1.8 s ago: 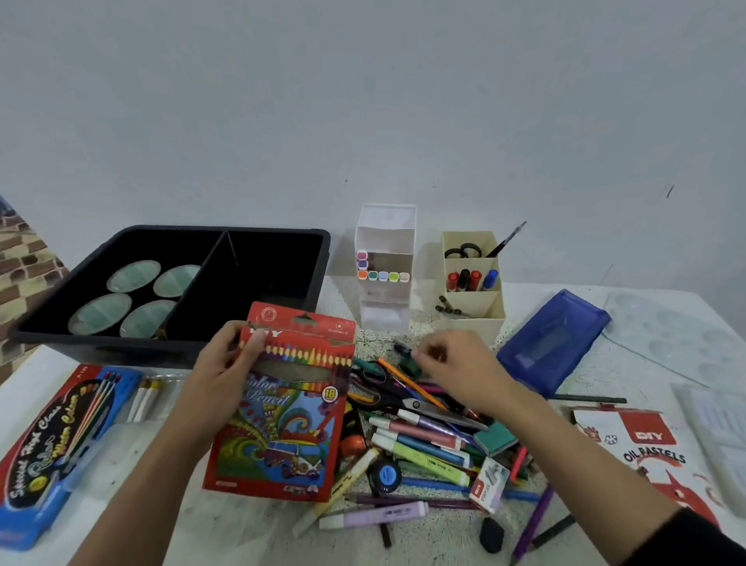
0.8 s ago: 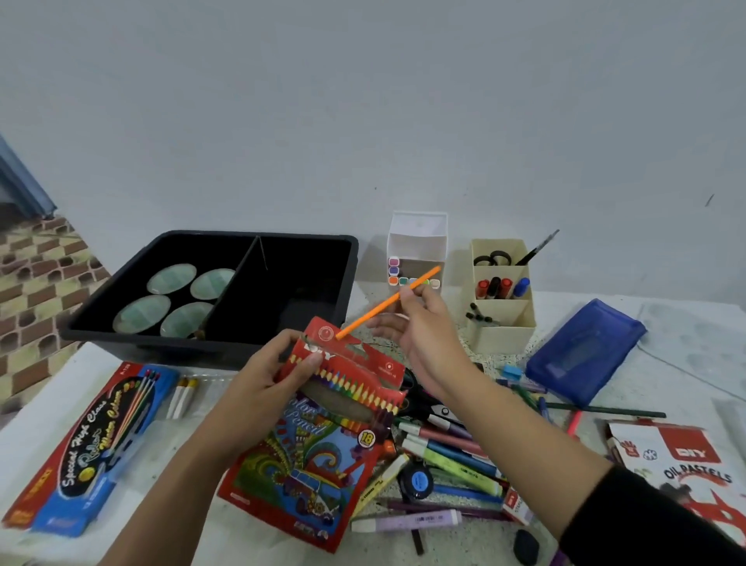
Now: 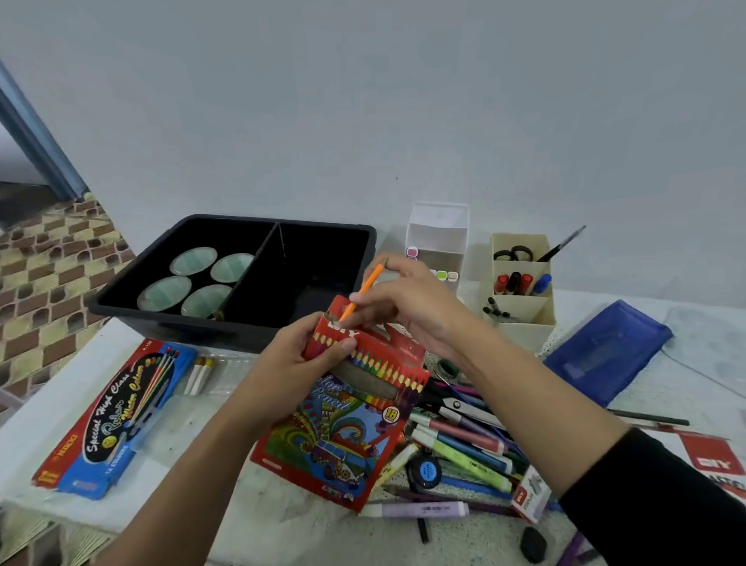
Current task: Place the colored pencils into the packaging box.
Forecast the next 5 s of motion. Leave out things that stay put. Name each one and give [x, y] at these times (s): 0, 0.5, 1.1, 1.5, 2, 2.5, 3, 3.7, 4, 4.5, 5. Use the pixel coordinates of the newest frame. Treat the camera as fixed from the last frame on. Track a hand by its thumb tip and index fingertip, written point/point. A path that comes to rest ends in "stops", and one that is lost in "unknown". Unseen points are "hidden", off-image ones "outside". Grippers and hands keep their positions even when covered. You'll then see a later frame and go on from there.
red colored pencil box: [343, 405] [337, 396] [346, 409] [343, 403] [306, 386] [301, 402] [302, 402] [306, 412] [307, 413] [319, 396] [323, 397]
orange colored pencil: [359, 296] [338, 281] [353, 307] hidden hidden hidden hidden hidden hidden hidden hidden
maroon colored pencil: [455, 502] [455, 502] [455, 502] [455, 502] [455, 502] [455, 502] [455, 502] [460, 472] [440, 425] [436, 339] [412, 311]
lavender highlighter: [415, 510] [415, 510] [415, 510] [415, 510] [399, 479] [400, 440] [406, 422] stops
left hand: [354, 338]/[355, 334] [350, 322]/[350, 322] [366, 334]/[367, 331] [360, 337]/[356, 338] [308, 329]/[307, 327] [300, 344]/[299, 342] [300, 344]/[299, 341] [320, 351]/[317, 347] [334, 351]/[326, 349] [343, 332]/[336, 333] [351, 337]/[345, 333]
right hand: [352, 302]/[361, 283] [353, 276]/[345, 272] [365, 289]/[364, 293] [439, 412]/[449, 420] [413, 481]/[405, 465] [418, 413]/[415, 397] [409, 426]/[416, 413] [417, 425]/[433, 436] [421, 404]/[437, 428] [426, 311]/[422, 326] [433, 292]/[418, 291]

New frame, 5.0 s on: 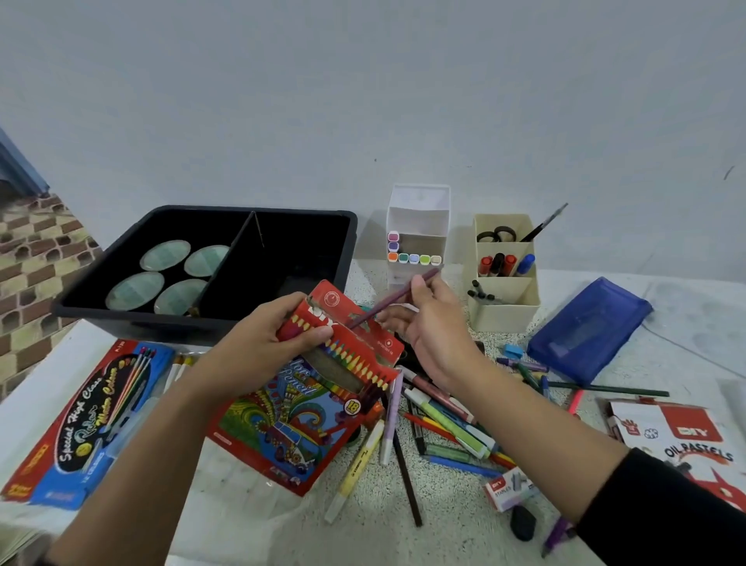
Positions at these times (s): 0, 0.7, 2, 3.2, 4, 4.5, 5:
red colored pencil box: [305, 391] [324, 402] [300, 386] [349, 395] [405, 396] [470, 410] [497, 403]
maroon colored pencil: [393, 299] [344, 302] hidden hidden hidden hidden hidden
red colored pencil: [457, 441] [457, 441] hidden [391, 293] [441, 299] hidden hidden
neon pink colored pencil: [574, 406] [574, 406] [574, 406] [574, 406] [574, 406] [574, 406] [675, 453]
left hand: [332, 328]/[326, 324] [351, 327]/[350, 325] [311, 321]/[310, 319] [374, 329]/[373, 326] [438, 323]/[437, 321] [500, 342]/[499, 337] [514, 337]/[510, 331]
right hand: [415, 277]/[400, 277] [350, 279]/[356, 282] [398, 396]/[406, 399] [393, 277]/[391, 284] [446, 285]/[444, 277] [565, 414]/[570, 419] [564, 440]/[549, 429]

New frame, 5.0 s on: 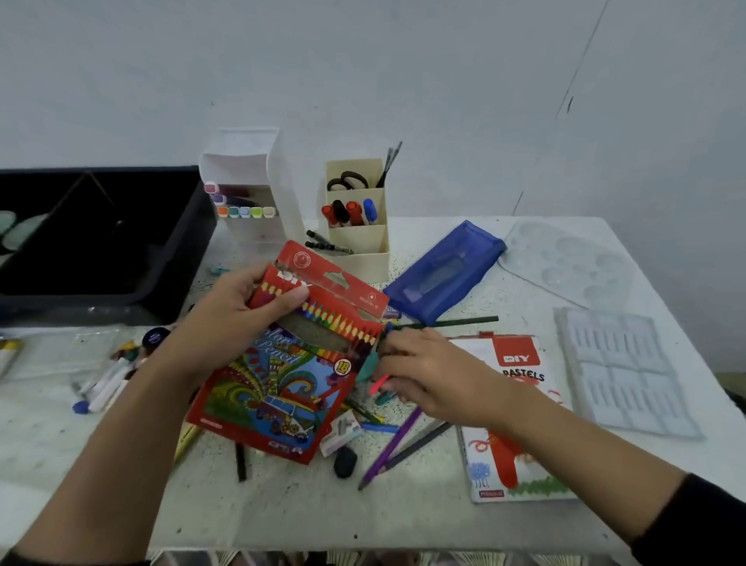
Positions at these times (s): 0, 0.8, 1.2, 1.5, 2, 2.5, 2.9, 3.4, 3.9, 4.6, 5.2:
red colored pencil box: [290, 355] [317, 365] [331, 355] [327, 350] [303, 349] [304, 367] [300, 373] [318, 370] [303, 341] [294, 332] [303, 338]
neon pink colored pencil: [380, 384] [366, 262] [351, 266] [336, 295] [303, 315] hidden hidden hidden hidden hidden hidden
dark gray colored pencil: [422, 442] [422, 442] [422, 442] [422, 442] [428, 438] [417, 299] [368, 245] [353, 249] hidden hidden hidden
purple colored pencil: [395, 443] [395, 443] [395, 443] [395, 443] [395, 443] [395, 443] [395, 443] [395, 443] [395, 443] [397, 430] [388, 230]
left hand: [307, 286]/[312, 280] [341, 294]/[346, 290] [350, 280]/[354, 282] [344, 271]/[345, 273] [310, 285]/[311, 282] [312, 296]/[316, 297] [316, 300]/[320, 301] [335, 296]/[334, 294] [326, 266]/[330, 265] [298, 269]/[299, 265] [317, 272]/[315, 270]
right hand: [382, 382]/[374, 373] [385, 224]/[382, 233] [349, 254]/[356, 229] [349, 255]/[339, 256] [414, 446]/[411, 427] [406, 278]/[405, 294] [366, 242]/[358, 252] [343, 233]/[347, 236] [321, 254]/[314, 261] [402, 423]/[392, 420] [394, 221]/[381, 208]

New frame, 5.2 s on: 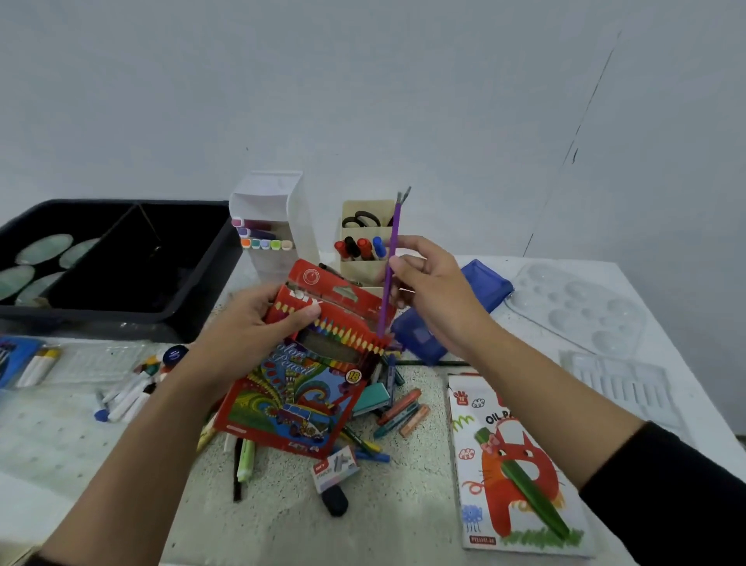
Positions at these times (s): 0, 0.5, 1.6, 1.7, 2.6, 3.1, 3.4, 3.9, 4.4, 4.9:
red colored pencil box: [303, 362] [315, 343] [332, 321] [334, 314] [320, 331] [303, 308] [287, 303] [292, 309] [298, 325] [318, 329]
purple colored pencil: [390, 266] [373, 224] [372, 235] [372, 231] hidden hidden hidden hidden hidden hidden
dark green colored pencil: [445, 363] [445, 363] [445, 363] [445, 363] [445, 363] [409, 351] [388, 344] [392, 257] [396, 240] [381, 234]
left hand: [320, 301]/[320, 300] [327, 285]/[328, 284] [356, 263]/[354, 255] [355, 257]/[354, 249] [346, 283]/[341, 263] [323, 262]/[317, 243] [304, 259]/[301, 241] [314, 264]/[312, 245] [322, 280]/[319, 260] [348, 284]/[344, 259]
right hand: [396, 258]/[385, 246] [375, 230]/[373, 220] [377, 213]/[386, 203] [372, 213]/[386, 207] [418, 230]/[409, 255] [403, 358]/[401, 354] [399, 343]/[398, 341] [411, 222]/[399, 227] [422, 220]/[414, 220] [375, 229]/[384, 211]

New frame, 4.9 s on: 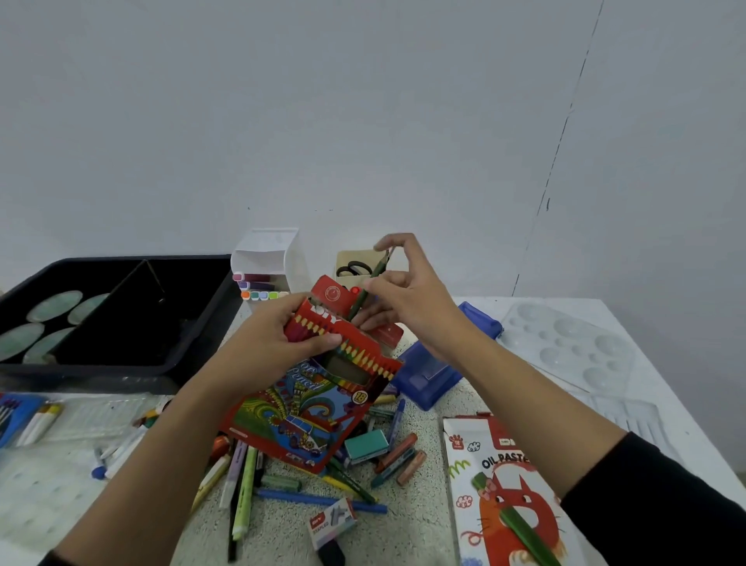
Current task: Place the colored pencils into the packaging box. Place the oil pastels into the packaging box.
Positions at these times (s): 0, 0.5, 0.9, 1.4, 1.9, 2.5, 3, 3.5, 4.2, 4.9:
red colored pencil box: [312, 378] [333, 368] [359, 376] [400, 432] [376, 433] [475, 461] [485, 486] [504, 492] stops
oil pastels box: [505, 498] [505, 498] [505, 498] [521, 511] [524, 512] [517, 478] [527, 510] [505, 488] stops
clear slotted pastel tray: [621, 438] [621, 438] [621, 438] [621, 438] [621, 438] [621, 438] [621, 438] [631, 465] [601, 432] [579, 441]
left hand: [341, 333]/[337, 310] [357, 314]/[350, 293] [383, 318]/[373, 294] [401, 373]/[387, 329] [386, 372]/[378, 332] [452, 386]/[450, 370] [458, 395]/[473, 382] [495, 448]/[502, 414] [472, 425]/[487, 397] [522, 439]/[529, 409]
right hand: [365, 281]/[372, 264] [371, 284]/[370, 294] [393, 286]/[393, 308] [488, 478]/[480, 411] [500, 429]/[515, 426] [510, 381]/[525, 380] [499, 405]/[498, 394] [545, 426]/[580, 393] [606, 372]/[597, 363] [610, 416]/[606, 393]

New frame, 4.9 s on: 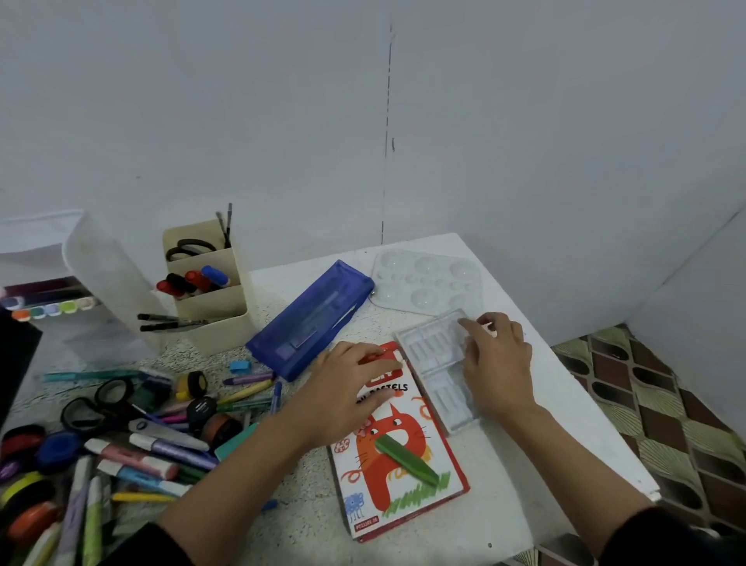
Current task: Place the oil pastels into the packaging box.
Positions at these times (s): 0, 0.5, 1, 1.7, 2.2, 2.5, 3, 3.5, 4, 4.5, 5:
clear slotted pastel tray: [446, 369] [464, 369] stops
green oil pastel: hidden hidden hidden [273, 326] [416, 314] [434, 334] [430, 344] [427, 347] stops
purple oil pastel: [248, 378] hidden hidden [253, 368] [350, 344] [413, 344] [419, 351] stops
blue oil pastel: [276, 397] [276, 397] [276, 397] [276, 397] [276, 397] [276, 397] [276, 397] [276, 397] [276, 397] [284, 415] [287, 411]
left hand: [395, 386]/[400, 355] [239, 392]/[245, 382] [218, 377]/[239, 367] [243, 366]/[245, 359] [355, 326]/[357, 335] [423, 327]/[413, 318] [421, 339]/[413, 328] [429, 343]/[413, 335] [405, 350]/[406, 334] [275, 458]/[270, 444] [272, 485]/[268, 462]
right hand: [468, 340]/[464, 320] [295, 366]/[291, 367] [251, 408]/[245, 405] [277, 340]/[268, 331] [413, 304]/[413, 291] [429, 329]/[424, 311] [428, 351]/[416, 318] [423, 344]/[417, 344] [415, 336]/[413, 338] [288, 392]/[273, 395] [286, 396]/[274, 400]

